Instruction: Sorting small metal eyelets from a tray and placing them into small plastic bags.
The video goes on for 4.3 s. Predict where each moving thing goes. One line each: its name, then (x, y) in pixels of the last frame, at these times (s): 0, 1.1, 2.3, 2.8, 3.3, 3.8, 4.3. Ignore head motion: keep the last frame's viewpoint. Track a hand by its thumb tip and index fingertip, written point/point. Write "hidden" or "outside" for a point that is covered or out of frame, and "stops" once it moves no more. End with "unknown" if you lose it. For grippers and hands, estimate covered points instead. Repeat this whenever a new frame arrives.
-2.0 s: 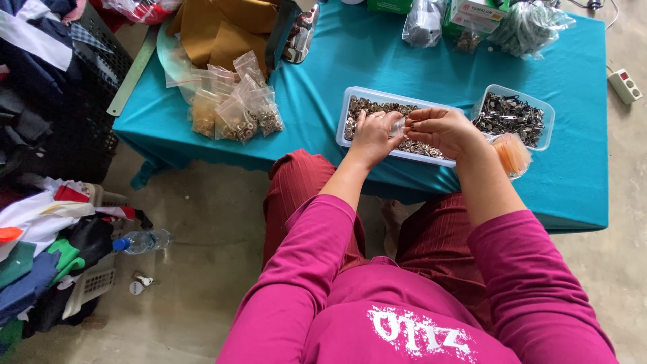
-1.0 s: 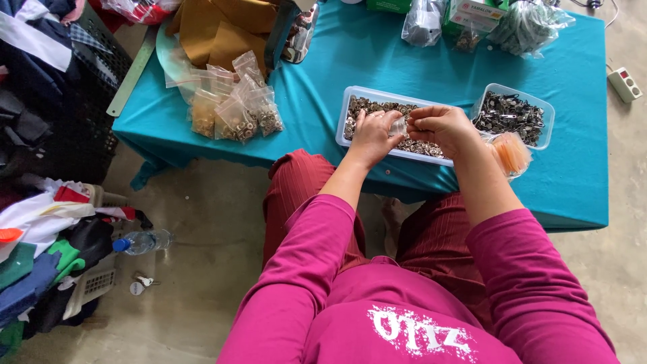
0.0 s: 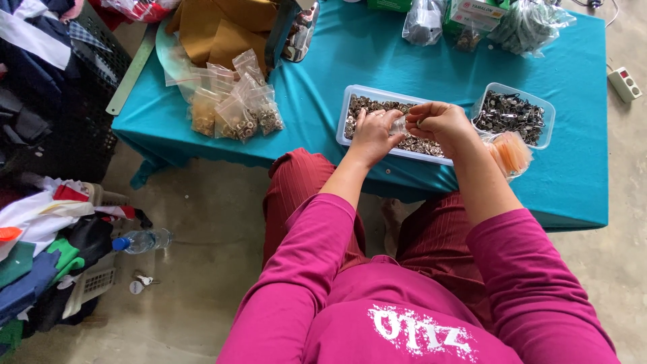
small clear zip bag: (397, 125) (394, 117) (383, 107) (385, 110) (393, 119) (394, 112) (400, 124)
left hand: (404, 136)/(402, 115) (408, 123)/(398, 105) (400, 110)/(386, 93) (403, 114)/(390, 98) (403, 128)/(396, 105) (404, 119)/(397, 99) (408, 135)/(404, 111)
right hand: (420, 127)/(411, 110) (403, 163)/(398, 159) (426, 141)/(423, 137) (408, 138)/(402, 125) (429, 121)/(428, 113) (431, 120)/(430, 113) (427, 125)/(427, 114)

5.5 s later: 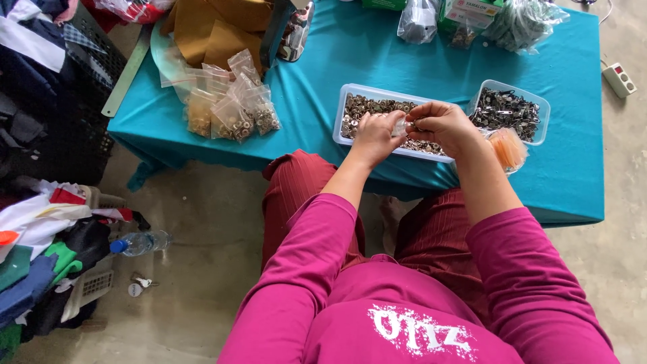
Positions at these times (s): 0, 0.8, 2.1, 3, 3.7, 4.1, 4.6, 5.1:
right hand: (415, 124)/(412, 112) (417, 125)/(412, 112) (417, 125)/(412, 111) (416, 129)/(414, 113) (416, 126)/(412, 112) (416, 131)/(412, 112) (421, 125)/(409, 113) (418, 133)/(403, 127)

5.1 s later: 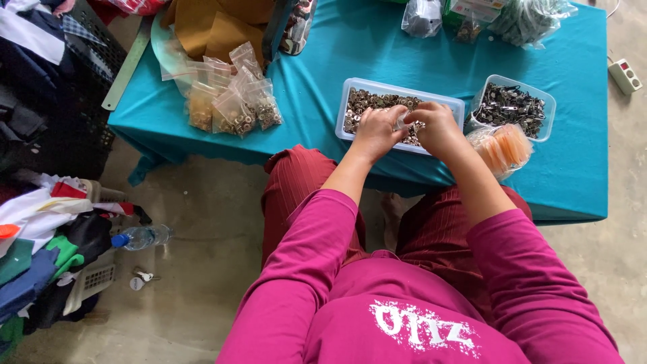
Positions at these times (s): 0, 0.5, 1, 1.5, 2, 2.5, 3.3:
small clear zip bag: (401, 123) (406, 112) (413, 143) (414, 179) (386, 166) (276, 86) (264, 65)
left hand: (409, 131)/(407, 110) (416, 135)/(411, 97) (419, 168)/(415, 160) (416, 190)/(421, 178) (388, 168)/(390, 164) (278, 89)/(280, 88) (265, 75)/(249, 61)
right hand: (421, 129)/(406, 122) (420, 109)/(419, 105) (426, 137)/(432, 118) (426, 181)/(429, 178) (427, 205)/(424, 194) (416, 194)/(411, 186) (413, 192)/(408, 184)

